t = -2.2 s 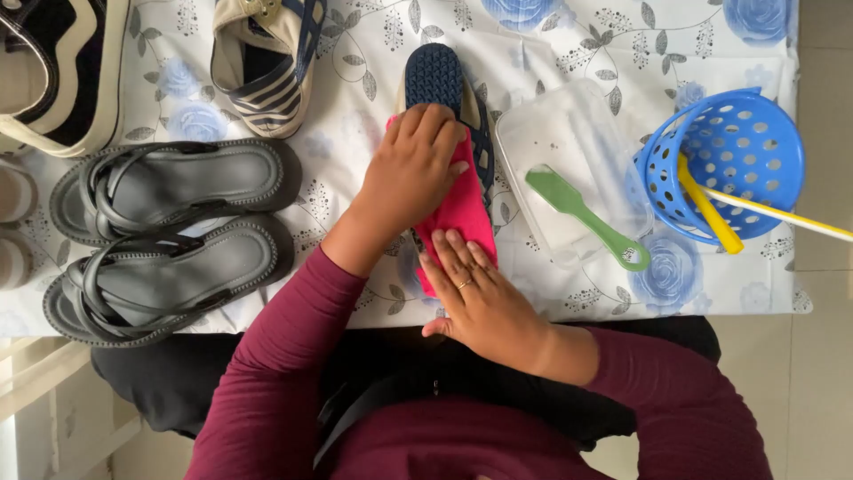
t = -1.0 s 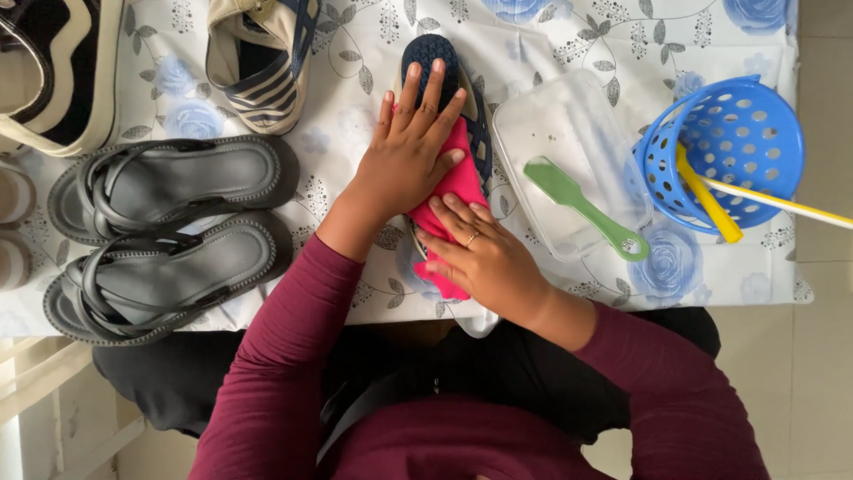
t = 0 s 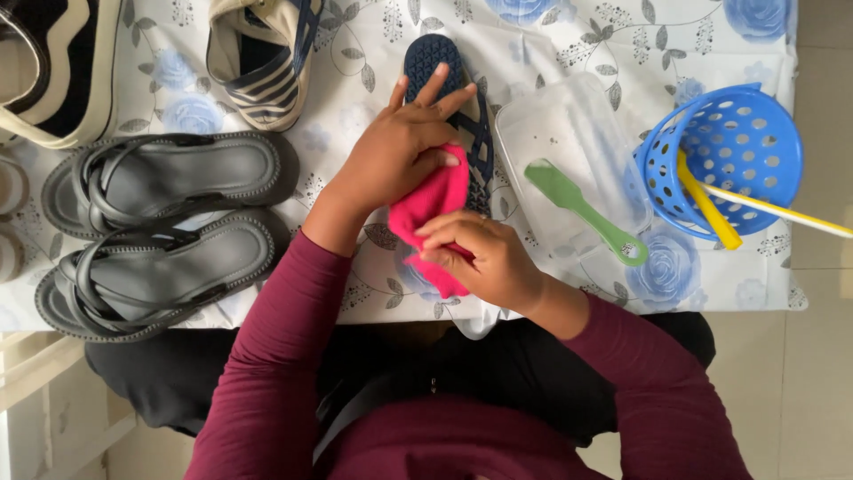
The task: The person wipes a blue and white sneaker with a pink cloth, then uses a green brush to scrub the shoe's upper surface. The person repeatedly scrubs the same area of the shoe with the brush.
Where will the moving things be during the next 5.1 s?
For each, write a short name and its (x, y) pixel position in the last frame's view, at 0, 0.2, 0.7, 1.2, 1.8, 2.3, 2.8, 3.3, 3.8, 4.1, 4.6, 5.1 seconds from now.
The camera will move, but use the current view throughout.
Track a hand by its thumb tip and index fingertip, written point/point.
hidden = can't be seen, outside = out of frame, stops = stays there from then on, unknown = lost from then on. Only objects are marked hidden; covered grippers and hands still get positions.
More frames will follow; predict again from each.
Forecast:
pink cloth: (433, 208) (428, 207) (427, 216) (424, 215) (438, 193) (446, 201) (443, 196) (444, 191) stops
left hand: (452, 153)/(461, 153) (456, 148)/(476, 104) (466, 139)/(455, 79) (465, 138)/(454, 76) (466, 148)/(466, 92) (467, 132)/(462, 79) (459, 130)/(455, 77) (440, 119)/(426, 86) (425, 116)/(407, 121) (418, 121)/(411, 107) (398, 122)/(409, 113) (395, 122)/(402, 121)
right hand: (422, 256)/(428, 246) (426, 232)/(411, 215) (425, 247)/(436, 198) (417, 265)/(418, 218) (473, 231)/(442, 202) (433, 297)/(437, 233) (435, 289)/(447, 219) (442, 277)/(447, 217) (442, 273)/(444, 221) stops

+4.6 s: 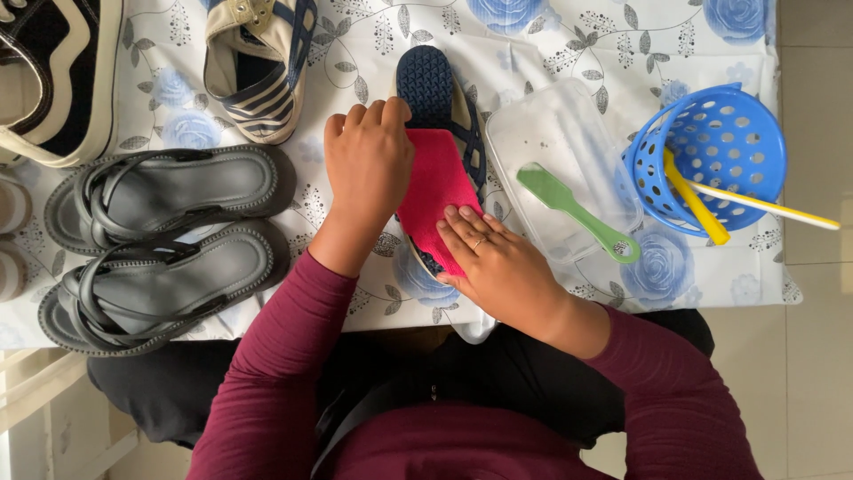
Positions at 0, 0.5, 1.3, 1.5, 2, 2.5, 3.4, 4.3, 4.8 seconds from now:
pink cloth: (435, 193) (435, 194) (441, 199) (444, 209) (442, 212) (442, 212) (442, 212) (448, 213) (440, 205)
left hand: (391, 132)/(400, 122) (387, 132)/(394, 130) (443, 153)/(445, 153) (450, 156)/(448, 157) (485, 199)/(473, 189) (487, 202)/(473, 193) (486, 192)/(478, 186) (442, 160)/(440, 151) (454, 175)/(448, 130)
right hand: (439, 276)/(437, 225) (439, 274)/(438, 225) (440, 271)/(441, 227) (461, 239)/(458, 212) (488, 206)/(483, 195) (493, 202)/(485, 196) (504, 210)/(511, 206) (548, 180)/(538, 173) (448, 281)/(440, 233)

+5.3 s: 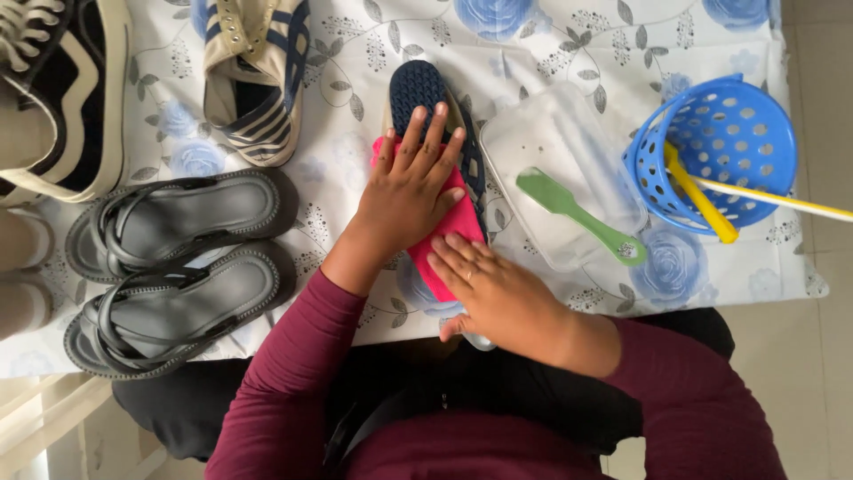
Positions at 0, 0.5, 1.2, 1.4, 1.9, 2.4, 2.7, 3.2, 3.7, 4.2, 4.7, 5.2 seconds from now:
left hand: (466, 192)/(462, 132) (463, 186)/(455, 130) (452, 156)/(436, 101) (454, 181)/(454, 127) (458, 176)/(453, 120) (468, 186)/(463, 127) (449, 154)/(436, 101) (439, 196)/(455, 140) (460, 271)/(444, 163) (450, 172)/(452, 119) (453, 182)/(456, 129) (461, 184)/(462, 131)
right hand: (439, 338)/(429, 255) (437, 343)/(446, 248) (424, 367)/(440, 254) (418, 323)/(444, 214) (423, 311)/(459, 212) (431, 322)/(468, 220) (426, 330)/(435, 226) (417, 319)/(434, 221) (430, 301)/(466, 204) (453, 275)/(441, 248) (438, 293)/(423, 284) (444, 335)/(440, 271)

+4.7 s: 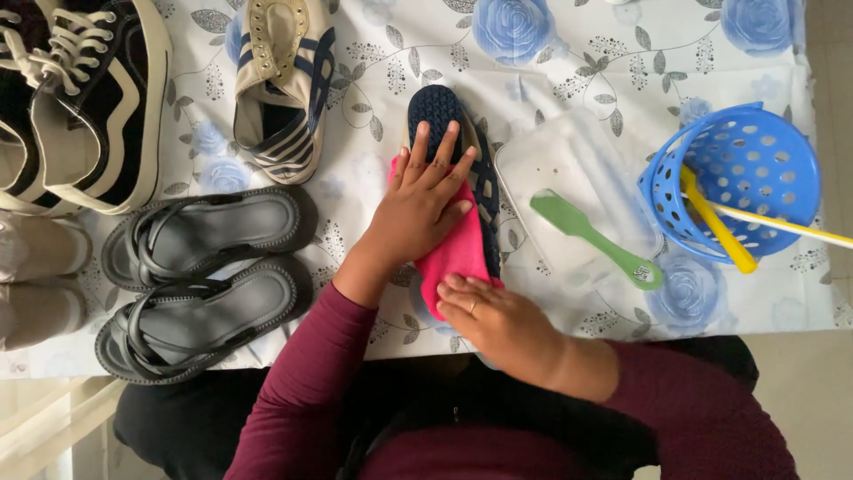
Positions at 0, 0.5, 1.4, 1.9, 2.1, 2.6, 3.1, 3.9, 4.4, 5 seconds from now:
left hand: (468, 203)/(472, 152) (476, 205)/(478, 155) (460, 212)/(454, 155) (461, 212)/(456, 153) (458, 209)/(457, 152) (458, 211)/(457, 154) (456, 210)/(457, 154) (456, 212)/(457, 155) (457, 213)/(456, 154) (462, 201)/(466, 159)
right hand: (451, 312)/(436, 303) (455, 353)/(454, 290) (450, 282)/(452, 242) (469, 266)/(452, 253) (449, 310)/(444, 286) (448, 312)/(454, 284) (454, 295)/(457, 283) (455, 301)/(465, 287) (452, 300)/(487, 291) (484, 261)/(492, 278)

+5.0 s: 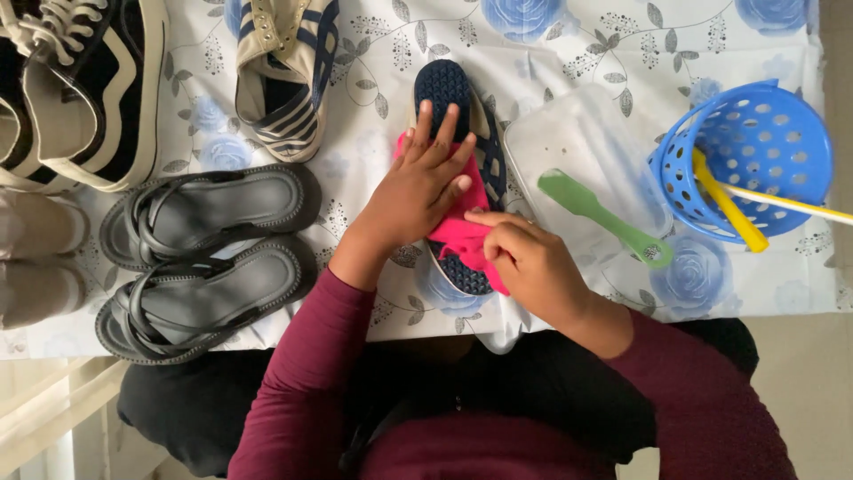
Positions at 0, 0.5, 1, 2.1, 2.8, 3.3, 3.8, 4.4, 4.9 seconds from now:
pink cloth: (460, 220) (505, 234) (483, 263) (456, 208) (451, 274) (456, 258) (438, 201) (447, 205) (450, 209)
left hand: (468, 180)/(472, 138) (490, 223)/(500, 207) (484, 216)/(501, 218) (463, 181)/(477, 165) (449, 169)/(475, 158) (442, 151)/(456, 140) (412, 142)/(446, 104) (435, 153)/(451, 111) (436, 154)/(450, 112)
right hand: (490, 241)/(498, 258) (519, 240)/(527, 244) (487, 263)/(488, 228) (453, 223)/(454, 209) (475, 268)/(444, 255) (486, 258)/(452, 238) (467, 204)/(440, 175) (477, 211)/(449, 180) (478, 216)/(448, 189)

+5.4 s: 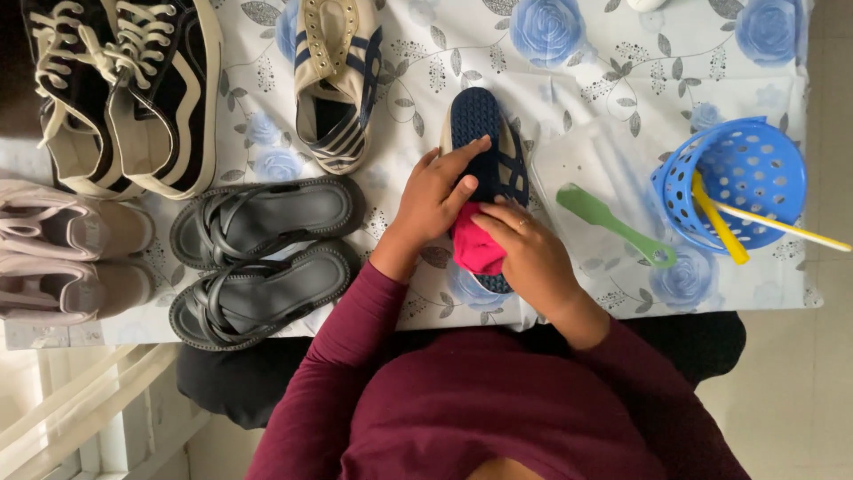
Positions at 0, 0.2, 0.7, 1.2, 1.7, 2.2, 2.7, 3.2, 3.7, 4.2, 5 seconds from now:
pink cloth: (480, 240) (486, 259) (473, 259) (469, 284) (427, 271) (415, 255) stops
green scrub brush: (614, 224) (614, 224) (614, 224) (614, 224) (614, 224) (614, 224) (608, 218) (614, 221) (605, 207) (576, 222) (607, 211)
left hand: (478, 179)/(488, 140) (480, 177)/(488, 140) (485, 178)/(490, 141) (489, 179)/(490, 142) (487, 214)/(467, 154) (459, 239)/(463, 194) (519, 256)/(548, 220) (572, 259)/(572, 257) (580, 282)/(570, 213) (569, 288)/(536, 194) (569, 286)/(539, 193)
right hand: (512, 241)/(474, 218) (521, 266)/(482, 250) (499, 263)/(468, 243) (498, 290)/(454, 274) (428, 269)/(421, 248) (501, 276)/(482, 246) (621, 244)/(609, 201) (622, 242)/(618, 199) (622, 252)/(604, 201) (601, 277)/(572, 221) (619, 259)/(590, 228)

